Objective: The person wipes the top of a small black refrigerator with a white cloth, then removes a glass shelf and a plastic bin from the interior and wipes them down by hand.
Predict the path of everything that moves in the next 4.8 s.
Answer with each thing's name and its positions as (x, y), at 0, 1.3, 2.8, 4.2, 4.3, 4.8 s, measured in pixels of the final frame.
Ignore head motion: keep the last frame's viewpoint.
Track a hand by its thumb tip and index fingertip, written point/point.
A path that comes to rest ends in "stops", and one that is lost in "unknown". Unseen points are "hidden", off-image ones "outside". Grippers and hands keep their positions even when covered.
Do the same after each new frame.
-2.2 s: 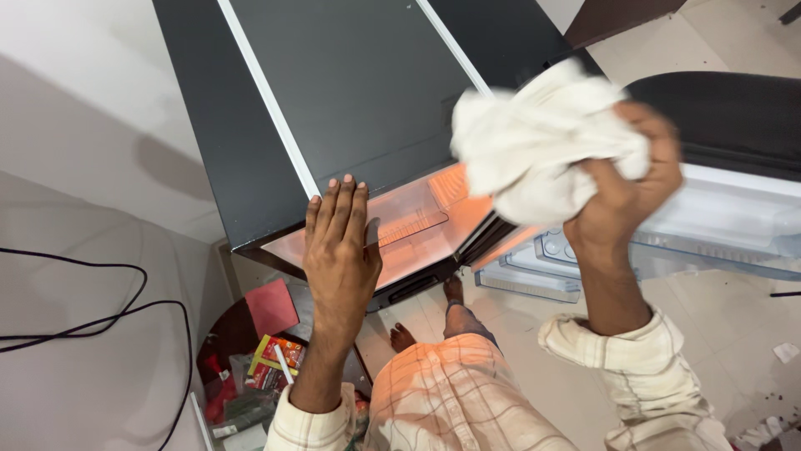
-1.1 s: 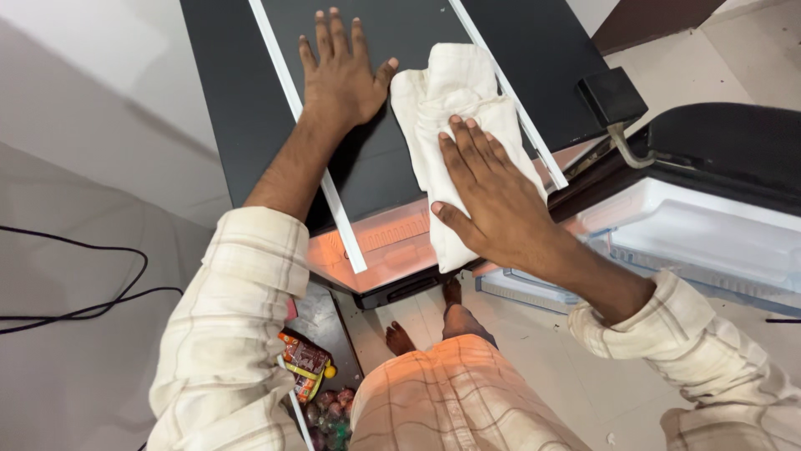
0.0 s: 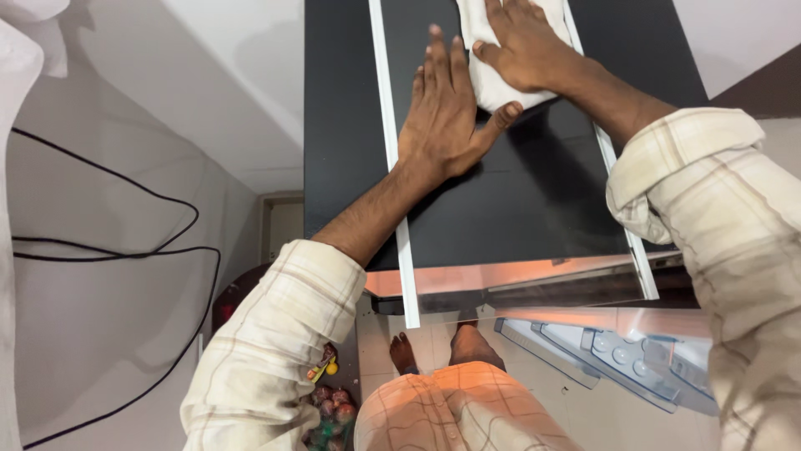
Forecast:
white cloth: (507, 38) (501, 200) (487, 30) (464, 151) (473, 180) (568, 186)
left hand: (515, 112)/(455, 42) (435, 32)/(409, 33) (483, 52)/(386, 7) (412, 13)/outside (415, 14)/outside (462, 32)/(428, 30)
right hand: (477, 50)/outside (477, 254)/(476, 188) (455, 31)/outside (427, 203)/(433, 137) (438, 234)/(439, 167) (549, 232)/(551, 173)

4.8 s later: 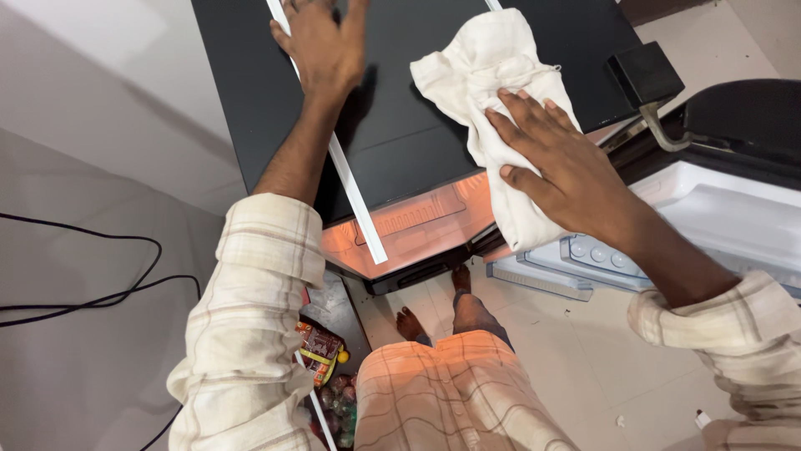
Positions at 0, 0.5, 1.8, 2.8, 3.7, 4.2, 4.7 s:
white cloth: (507, 119) (493, 93) (464, 93) (467, 108) (494, 74) (477, 111) (499, 110)
left hand: outside/(332, 2) (392, 45)/outside (412, 42)/(419, 29) (460, 117)/(466, 65) (468, 121)/(452, 58) (442, 163)/(455, 62) (417, 28)/outside
right hand: (501, 171)/(488, 111) (486, 144)/(470, 84) (493, 44)/(481, 45) (505, 109)/(507, 68) (462, 86)/(488, 20) (467, 104)/(474, 72) (446, 153)/(460, 96)

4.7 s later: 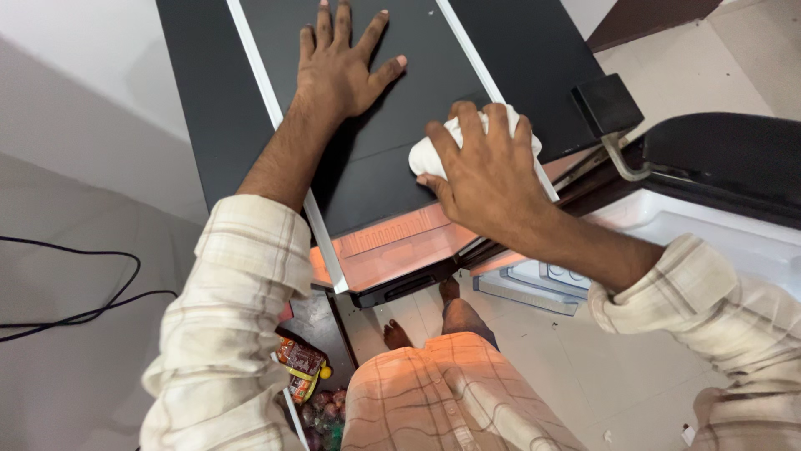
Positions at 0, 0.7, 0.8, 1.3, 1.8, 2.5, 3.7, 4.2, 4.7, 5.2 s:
white cloth: (473, 144) outside outside (409, 4) (507, 168) (573, 198) (504, 176) (455, 143) outside (424, 19)
left hand: (396, 62)/(376, 15) (344, 82)/(322, 14) (344, 84)/(319, 13) (354, 63)/(328, 3) (360, 56)/(349, 13) (474, 194)/(495, 146) (472, 231)/(478, 199) (475, 255)/(478, 205) (485, 236)/(491, 205) (486, 212)/(487, 187)

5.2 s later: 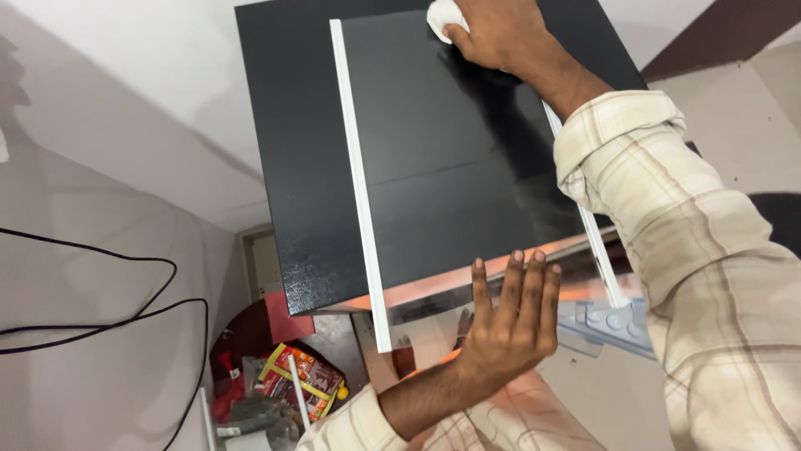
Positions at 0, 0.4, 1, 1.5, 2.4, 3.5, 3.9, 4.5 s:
white cloth: (491, 83) (498, 102) (545, 214) (538, 229) (522, 276) (467, 28) (385, 52) (470, 188)
left hand: (542, 293)/(546, 266) (543, 291)/(552, 264) (524, 326)/(534, 274) (444, 312)/(461, 265) (452, 314)/(442, 267) (454, 299)/(456, 274) (455, 294)/(449, 269) (508, 312)/(454, 270)

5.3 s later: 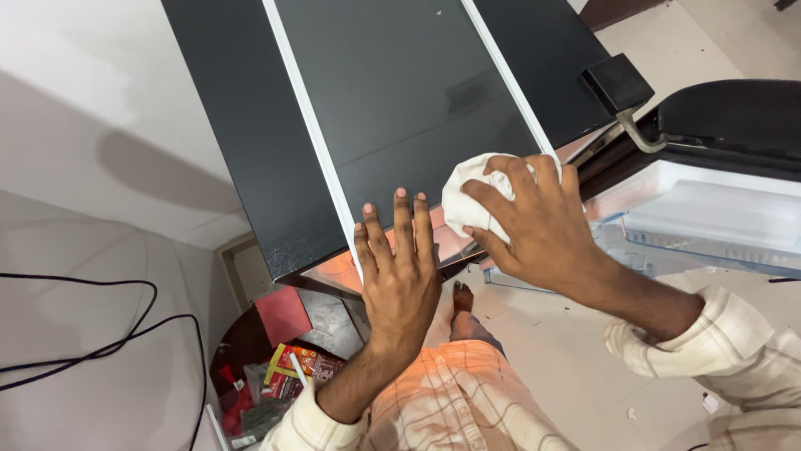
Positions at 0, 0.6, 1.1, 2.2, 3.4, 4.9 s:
white cloth: (488, 198) (469, 166) (437, 126) (548, 211) (509, 233) (608, 280)
glass shelf with white trim: (407, 100) (407, 100) (407, 100) (407, 100) (422, 123) (505, 167)
left hand: (415, 246)/(416, 198) (409, 249)/(424, 200) (439, 268)/(425, 201) (451, 234)/(411, 194) (410, 243)/(410, 195) (551, 270)/(555, 259)
right hand: (471, 232)/(465, 187) (451, 200)/(448, 157) (427, 159)/(414, 128) (521, 241)/(526, 201) (489, 257)/(503, 215) (638, 281)/(641, 241)

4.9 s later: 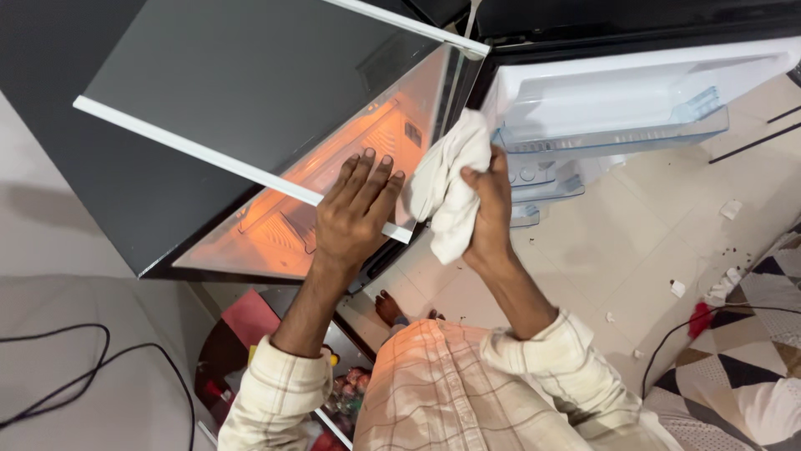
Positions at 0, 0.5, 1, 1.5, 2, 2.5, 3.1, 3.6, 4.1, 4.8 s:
white cloth: (451, 182) (460, 230) (467, 228) (469, 238) (488, 250) (493, 234) (639, 181) (700, 243) (618, 299) (642, 292)
glass shelf with white trim: (298, 94) (314, 117) (318, 130) (310, 141) (296, 140) (395, 197) (623, 263) (641, 221) (618, 200) (600, 235)
left hand: (393, 185)/(395, 174) (419, 209)/(414, 204) (380, 257)/(376, 250) (207, 204)/(270, 162) (314, 230)/(258, 160) (405, 295)/(383, 207) (526, 324)/(542, 238) (586, 319)/(567, 224) (580, 290)/(521, 197) (535, 302)/(502, 234)
right hand: (468, 173)/(472, 138) (471, 214)/(447, 193) (467, 224)/(454, 196) (471, 237)/(460, 196) (473, 244)/(491, 209) (472, 239)/(516, 210) (601, 210)/(673, 174) (672, 266)/(732, 236) (612, 327)/(635, 292) (695, 284)/(665, 258)

